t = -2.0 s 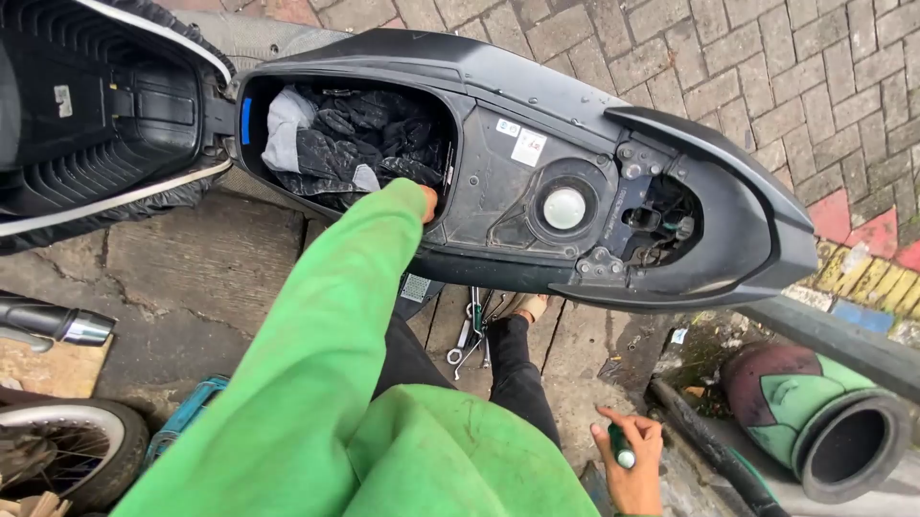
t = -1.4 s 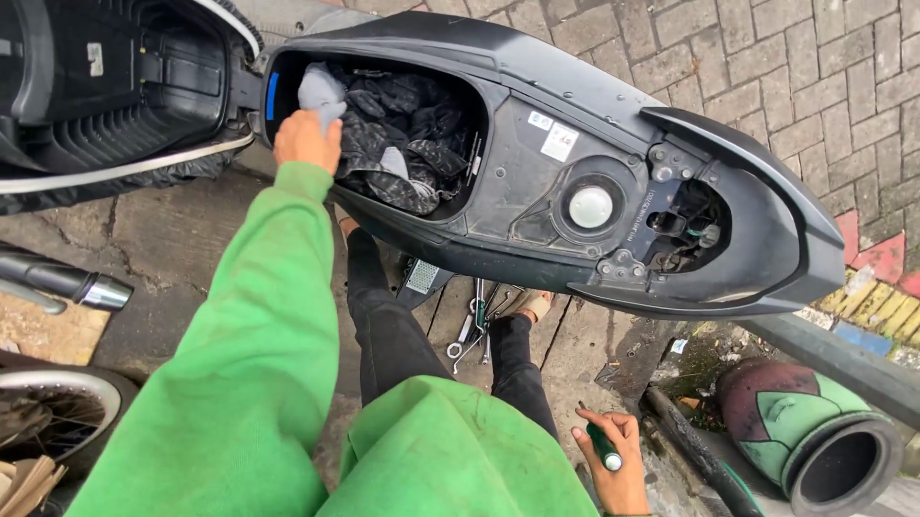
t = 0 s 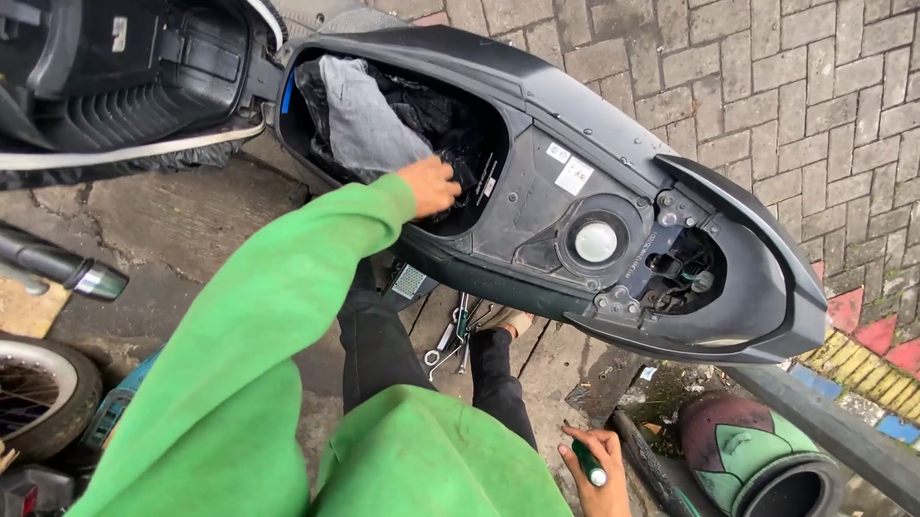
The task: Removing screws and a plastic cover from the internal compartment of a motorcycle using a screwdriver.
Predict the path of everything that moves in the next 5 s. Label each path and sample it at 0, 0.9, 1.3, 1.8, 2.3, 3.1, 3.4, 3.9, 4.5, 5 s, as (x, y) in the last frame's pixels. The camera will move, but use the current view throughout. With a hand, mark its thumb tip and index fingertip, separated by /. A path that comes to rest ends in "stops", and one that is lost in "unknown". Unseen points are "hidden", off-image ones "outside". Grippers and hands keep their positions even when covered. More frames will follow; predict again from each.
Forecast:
green-handled screwdriver: (585, 457) (589, 464) (593, 470) (621, 458) (650, 473) (653, 499) (660, 490) (656, 364) (720, 339) (681, 365)
left hand: (440, 201)/(439, 204) (429, 203)/(437, 205) (445, 220)/(450, 223) (423, 176)/(434, 173) (429, 182)/(437, 177) (406, 185)/(371, 176) (415, 216)/(415, 209) (386, 225)/(396, 224) (403, 182)/(428, 177) (414, 194)/(418, 184)
right hand: (563, 449)/(564, 431) (566, 452)/(571, 438) (572, 456)/(576, 441) (599, 446)/(609, 428) (627, 464)/(639, 442) (631, 488)/(645, 463) (641, 483)/(661, 451) (685, 367)/(676, 348) (725, 361)/(748, 344) (688, 383)/(706, 365)

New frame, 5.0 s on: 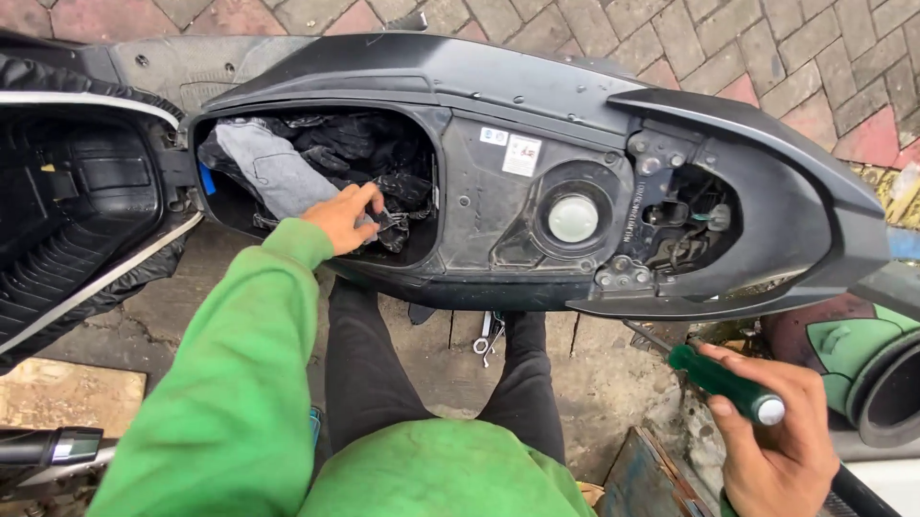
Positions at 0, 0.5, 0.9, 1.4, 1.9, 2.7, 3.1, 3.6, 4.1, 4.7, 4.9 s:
green-handled screwdriver: (700, 368) (699, 361) (661, 297) (745, 296) (729, 323) (752, 333) (755, 340) (760, 353) (774, 366) (766, 382) (776, 383)
left hand: (374, 226)/(374, 213) (391, 223)/(402, 223) (386, 239)/(391, 241) (628, 295)/(633, 258) (606, 275)/(620, 252) (604, 278)/(617, 261) (605, 276)/(616, 259) (602, 228)/(585, 185) (599, 193)/(566, 184) (592, 196)/(551, 175) (596, 214)/(567, 177)
right hand: (714, 390)/(732, 361) (708, 396)/(741, 367) (673, 327)/(696, 294) (778, 315)/(796, 296) (753, 342)/(777, 320) (777, 352)/(805, 334) (779, 358)/(807, 342) (775, 370)/(797, 356) (782, 382)/(805, 367) (764, 394)/(785, 380) (777, 394)/(797, 381)

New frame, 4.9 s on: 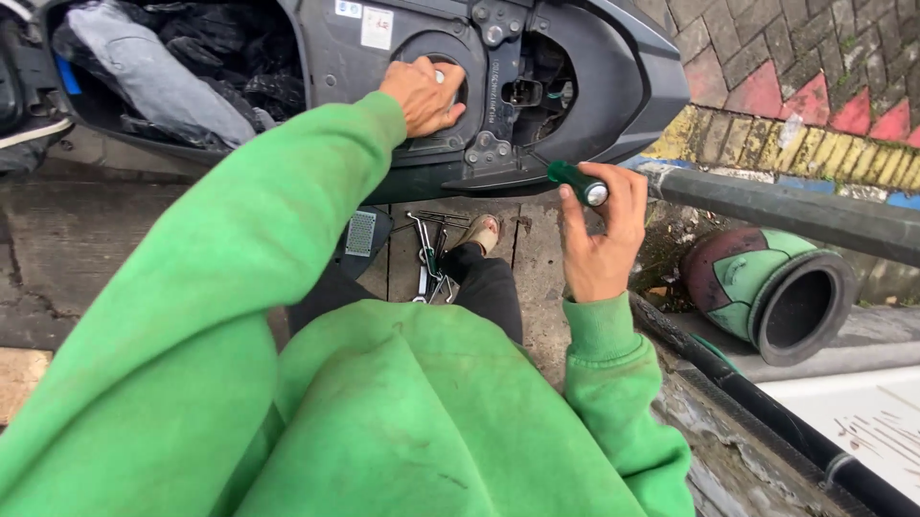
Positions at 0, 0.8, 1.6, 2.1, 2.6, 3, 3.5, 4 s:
green-handled screwdriver: (566, 175) (574, 182) (580, 179) (573, 179) (556, 173) (564, 192) (534, 173) (510, 158)
left hand: (468, 109)/(440, 73) (467, 88)/(421, 76) (496, 138)/(489, 112) (513, 171)/(516, 151) (529, 192)/(567, 142) (557, 178)/(581, 142) (513, 154)/(498, 145) (480, 145)/(466, 155)
right hand: (568, 185)/(581, 170) (589, 194)/(598, 178) (592, 183)/(607, 161) (583, 186)/(597, 167) (532, 166)/(559, 157) (554, 170)/(555, 168) (551, 183)/(614, 153) (586, 168)/(613, 173)

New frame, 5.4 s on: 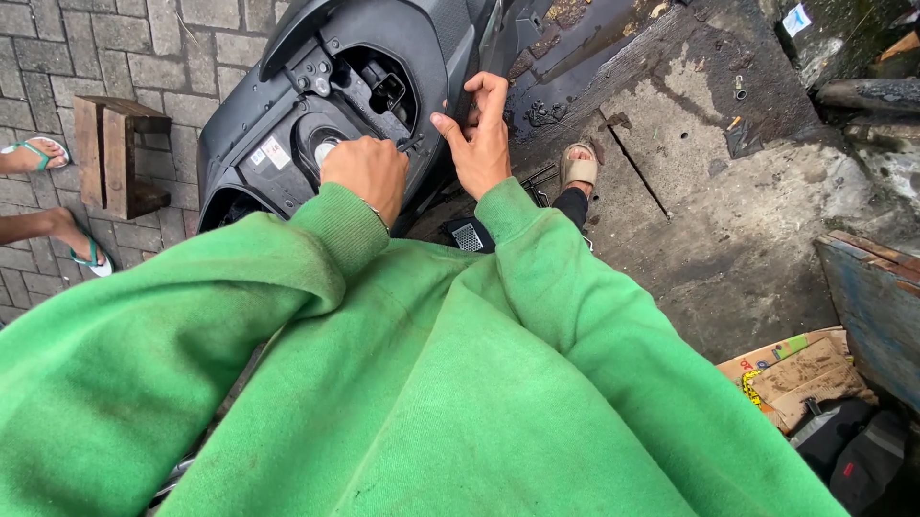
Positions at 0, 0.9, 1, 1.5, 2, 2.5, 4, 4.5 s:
green-handled screwdriver: (401, 148) (387, 155) (382, 153) (385, 162) (367, 167) (340, 202) (315, 160) (312, 179)
left hand: (379, 169)/(383, 186) (363, 180)/(361, 155) (365, 173)/(350, 169) (402, 180)/(356, 203) (394, 181)/(382, 172) (359, 175)/(343, 190) (304, 165)/(301, 117) (423, 173)/(421, 165)
right hand: (437, 117)/(468, 92) (440, 117)/(472, 92) (440, 118)/(472, 93) (442, 123)/(473, 97) (438, 113)/(469, 80) (432, 127)/(461, 88) (313, 178)/(301, 150) (321, 180)/(281, 173)

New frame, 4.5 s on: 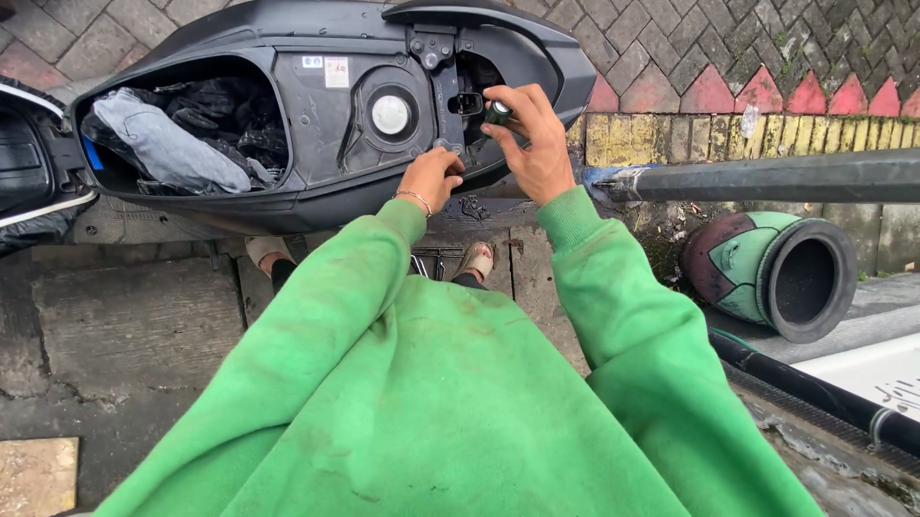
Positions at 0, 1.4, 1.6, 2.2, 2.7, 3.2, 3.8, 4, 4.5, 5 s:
green-handled screwdriver: (494, 115) (493, 131) (491, 130) (481, 121) (481, 121) (456, 138) (446, 170) (440, 165) (455, 148) (470, 134)
left hand: (458, 179)/(459, 173) (460, 179)/(456, 177) (460, 179)/(456, 176) (444, 119)/(455, 102) (483, 123)/(497, 110) (486, 127)/(460, 132) (450, 187)/(434, 166) (446, 172)/(423, 165) (445, 169)/(447, 118) (483, 124)/(458, 111)
right hand: (490, 121)/(486, 94) (499, 124)/(486, 101) (504, 126)/(479, 103) (491, 127)/(484, 70) (485, 152)/(498, 94) (503, 176)/(500, 148) (495, 145)/(490, 146) stops

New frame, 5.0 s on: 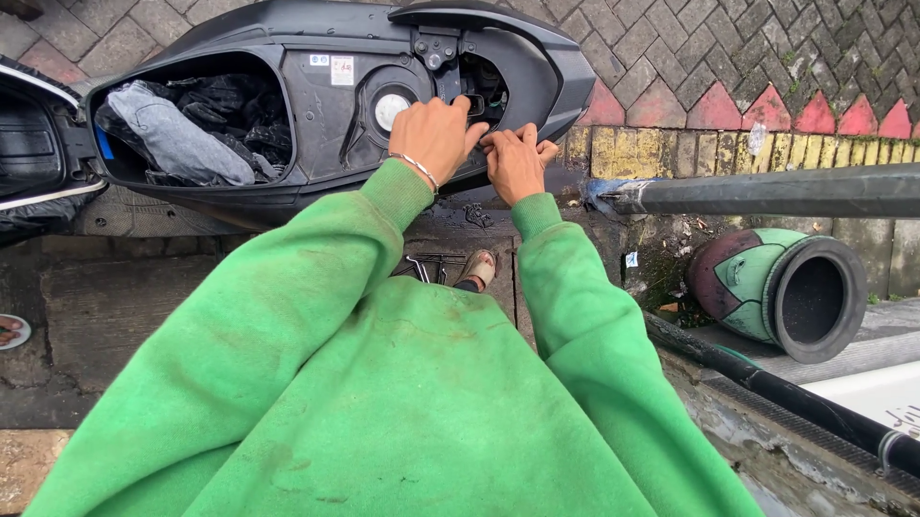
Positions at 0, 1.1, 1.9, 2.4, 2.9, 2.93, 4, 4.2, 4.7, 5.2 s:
green-handled screwdriver: (467, 136) (443, 145) (436, 164) (428, 172) (407, 165) (406, 164) (417, 172) stops
left hand: (480, 127)/(456, 114) (434, 158)/(426, 120) (430, 175)/(418, 171) (420, 174)/(409, 184) (398, 176)/(397, 196) (398, 177)/(398, 196) (408, 184)/(407, 202) stops
right hand: (494, 152)/(486, 148) (497, 148)/(484, 148) (484, 157)/(480, 152) (484, 155)/(485, 149) (477, 154)/(484, 155) stops

